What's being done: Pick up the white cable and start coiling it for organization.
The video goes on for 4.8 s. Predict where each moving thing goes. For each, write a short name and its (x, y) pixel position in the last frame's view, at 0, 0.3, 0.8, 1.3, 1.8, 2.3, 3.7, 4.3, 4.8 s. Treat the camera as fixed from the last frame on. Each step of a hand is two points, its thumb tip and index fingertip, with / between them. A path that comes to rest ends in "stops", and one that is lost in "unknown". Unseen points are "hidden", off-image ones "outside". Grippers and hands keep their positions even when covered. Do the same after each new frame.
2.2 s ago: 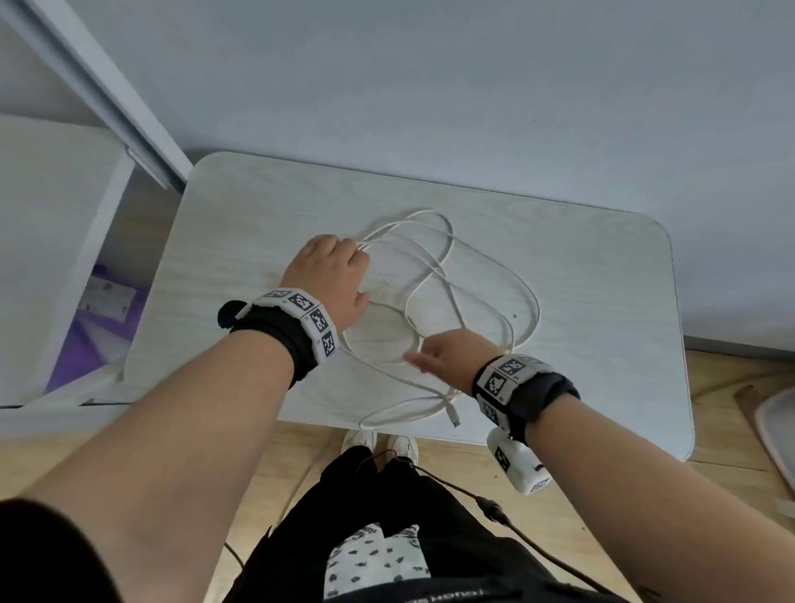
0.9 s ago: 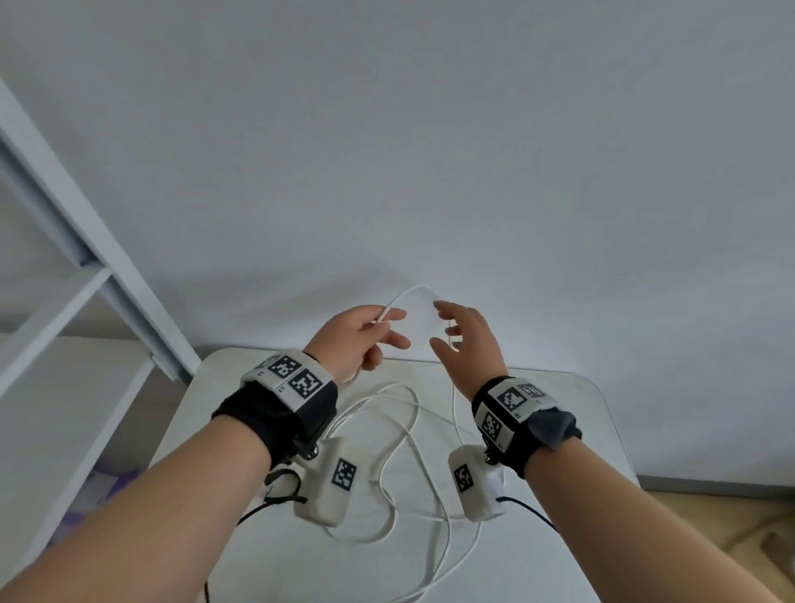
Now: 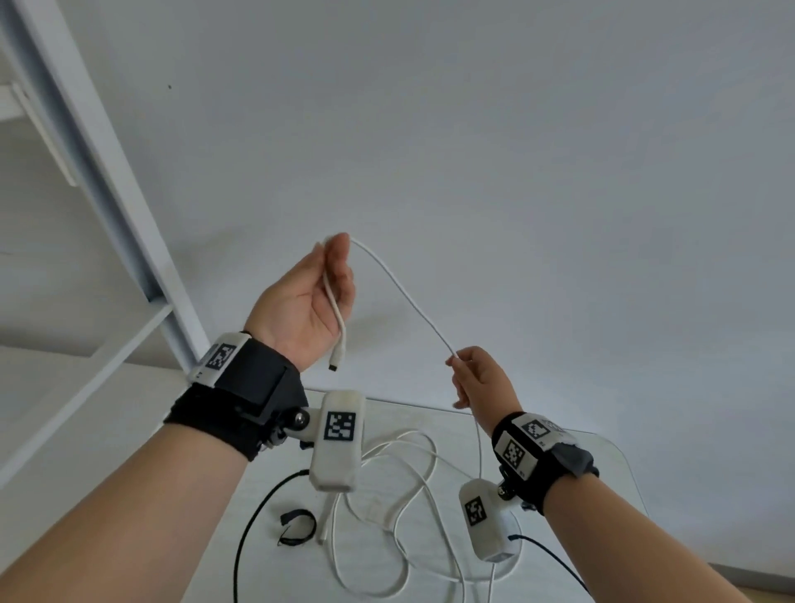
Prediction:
white cable: (429, 454) (430, 449) (424, 451) (426, 447) (430, 457) (429, 458) (435, 497) (428, 449) (423, 446)
left hand: (325, 245)/(344, 234) (288, 220)/(313, 209) (365, 255)/(388, 256) (408, 305)/(433, 324) (403, 294)/(415, 319) (341, 238)/(350, 251) (434, 335)/(439, 367) (376, 299)/(373, 321) (330, 253)/(331, 271)
right hand: (452, 358)/(447, 365) (450, 387)/(441, 400) (435, 371)/(426, 378) (437, 292)/(433, 312) (433, 290)/(454, 320) (481, 341)/(483, 366) (431, 333)/(447, 365) (487, 349)/(499, 381) (466, 387)/(477, 417)

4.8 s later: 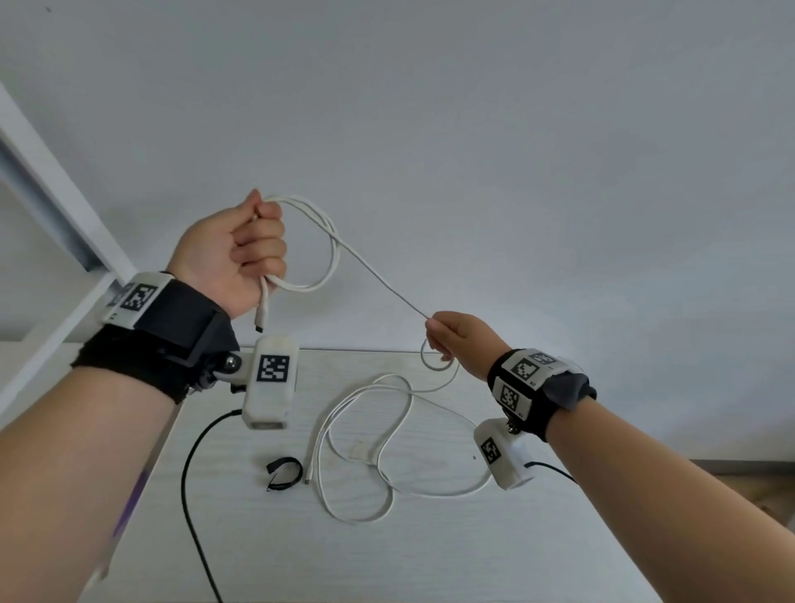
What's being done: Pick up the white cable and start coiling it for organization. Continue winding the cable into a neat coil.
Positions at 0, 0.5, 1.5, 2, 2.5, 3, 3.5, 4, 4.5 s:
white cable: (385, 375) (380, 377) (383, 395) (379, 376) (380, 375) (375, 377) (372, 382) (384, 388) (383, 352)
left hand: (266, 192)/(266, 208) (308, 214)/(319, 239) (371, 289)/(368, 320) (315, 262)/(312, 291) (267, 237)/(266, 256) (303, 234)/(324, 262) (334, 245)/(346, 267) (367, 279)/(362, 311) (355, 271)/(357, 304)
right hand: (425, 319)/(437, 345) (385, 349)/(396, 377) (357, 297)/(397, 312) (434, 296)/(468, 307) (458, 312)/(457, 324) (438, 310)/(441, 338) (367, 357)/(391, 375) (354, 308)/(374, 322) (396, 291)/(428, 297)

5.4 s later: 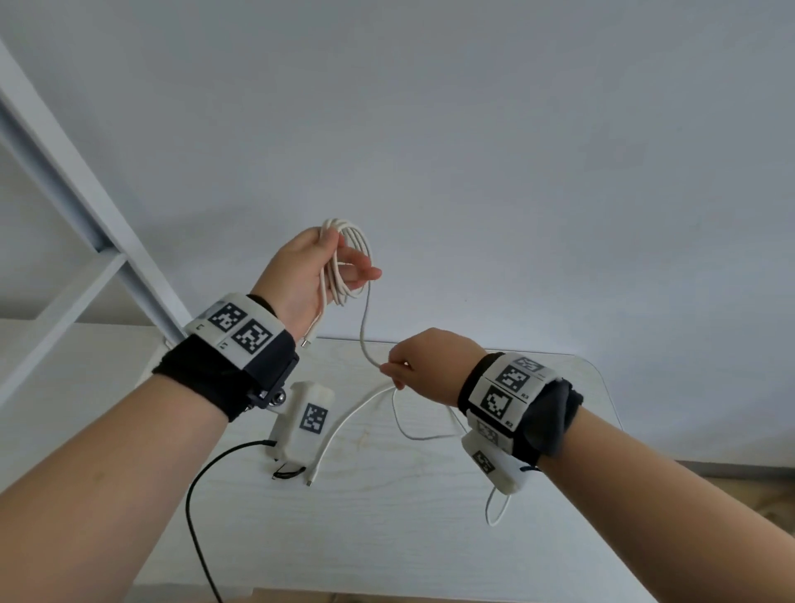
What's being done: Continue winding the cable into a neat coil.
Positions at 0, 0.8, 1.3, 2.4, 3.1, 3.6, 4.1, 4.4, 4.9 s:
white cable: (360, 311) (367, 335) (397, 346) (339, 270) (344, 301) (375, 324) (385, 331) (359, 281) (292, 242)
left hand: (333, 228)/(349, 246) (378, 290)/(393, 310) (376, 286)/(390, 317) (313, 217)/(328, 227) (350, 263)/(360, 274) (366, 289)/(378, 300) (363, 262)/(377, 296) (301, 207)/(322, 231) (228, 177)/(255, 197)
right hand: (381, 360)/(401, 385) (364, 291)/(372, 303) (390, 282)/(437, 292) (396, 358)/(417, 381) (348, 326)/(373, 366) (385, 252)/(399, 290) (388, 266)/(425, 290) (429, 293)/(452, 328) (453, 338)/(469, 365)

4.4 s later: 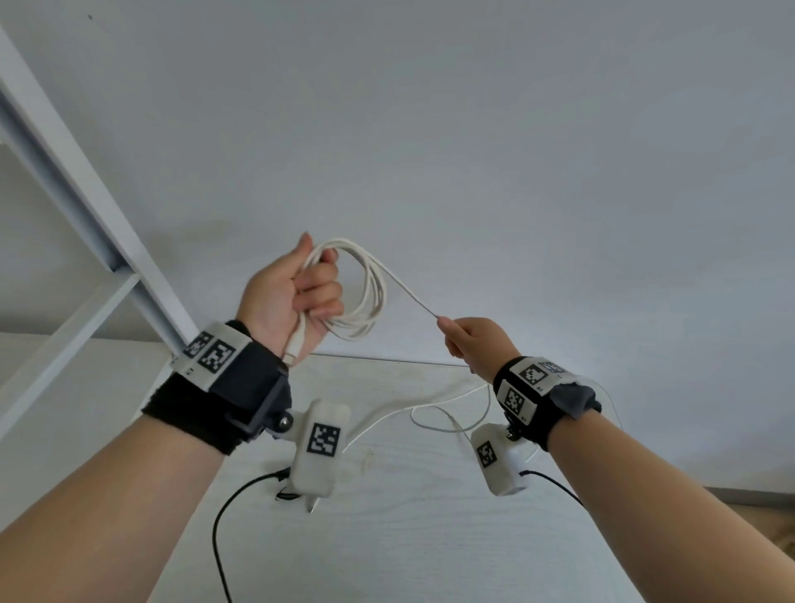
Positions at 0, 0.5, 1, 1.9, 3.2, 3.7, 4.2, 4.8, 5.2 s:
white cable: (366, 305) (302, 265) (335, 307) (390, 351) (404, 381) (320, 299) (308, 302) (367, 352) (384, 359)
left hand: (312, 233)/(331, 257) (241, 204)/(267, 224) (339, 263)/(345, 277) (381, 297)/(397, 325) (389, 323)/(391, 357) (261, 246)/(280, 267) (299, 257)/(330, 267) (384, 308)/(399, 328) (381, 314)/(395, 353)
right hand: (435, 315)/(459, 351) (460, 360)/(476, 388) (381, 358)/(412, 383) (389, 291)/(418, 318) (440, 250)/(453, 288) (404, 375)/(408, 391) (388, 434)/(361, 414) (396, 299)/(391, 312) (402, 284)/(400, 304)

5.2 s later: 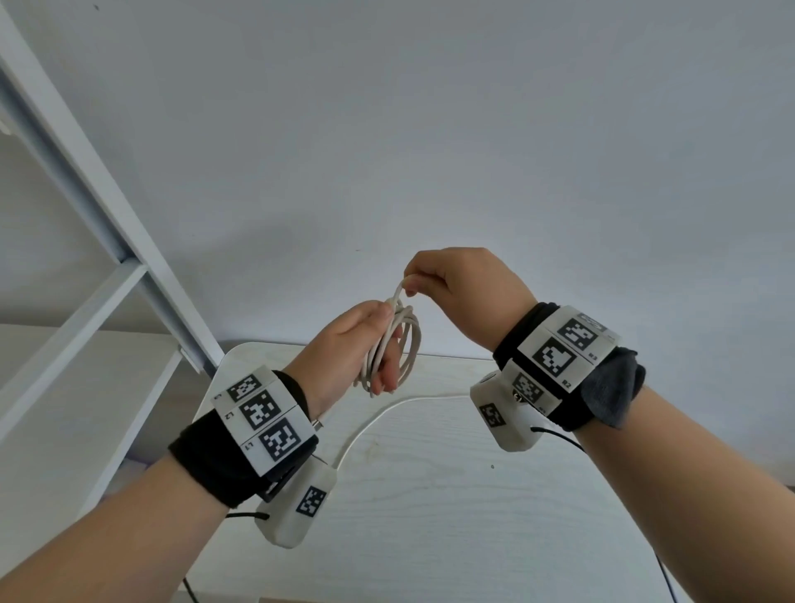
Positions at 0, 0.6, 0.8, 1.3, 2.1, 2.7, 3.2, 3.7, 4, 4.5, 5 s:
white cable: (390, 346) (352, 276) (324, 262) (302, 259) (356, 317) (304, 253) (348, 256) (349, 275) (307, 276) (370, 323) (403, 346)
left hand: (387, 301)/(400, 339) (298, 218)/(316, 239) (272, 216)/(294, 227) (268, 213)/(299, 223) (362, 298)/(372, 307) (264, 206)/(310, 211) (312, 206)/(326, 231) (337, 227)/(346, 251) (292, 221)/(312, 239) (382, 303)/(390, 313) (390, 291)/(408, 328)
right hand: (407, 272)/(406, 292) (424, 324)/(434, 352) (414, 353)/(421, 373) (392, 381)/(381, 373) (443, 284)/(432, 306) (448, 421)/(448, 427) (404, 396)/(395, 393) (410, 365)/(391, 372) (391, 400)/(388, 416) (388, 303)/(378, 321) (411, 266)/(407, 288)

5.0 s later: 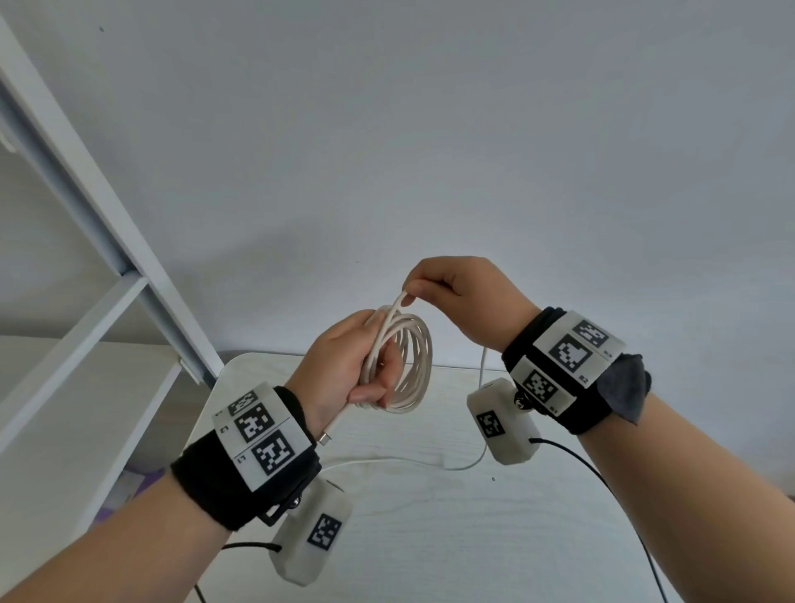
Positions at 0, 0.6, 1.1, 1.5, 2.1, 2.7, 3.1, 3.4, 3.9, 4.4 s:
white cable: (400, 361) (350, 299) (269, 248) (293, 260) (376, 332) (397, 344) (401, 354) (397, 357) (394, 367) (394, 348)
left hand: (387, 306)/(405, 343) (302, 228)/(325, 264) (209, 199)/(227, 221) (302, 222)/(300, 228) (387, 310)/(406, 304) (431, 338)/(419, 327) (407, 342)/(409, 337) (408, 340)/(400, 348) (399, 314)/(394, 352) (365, 267)/(384, 338)
right hand: (408, 281)/(404, 302) (429, 310)/(444, 343) (452, 332)/(452, 340) (413, 325)/(413, 329) (401, 292)/(393, 298) (413, 278)/(408, 286) (427, 275)/(422, 286) (443, 268)/(439, 279) (401, 360)/(391, 311) (399, 329)/(404, 329)

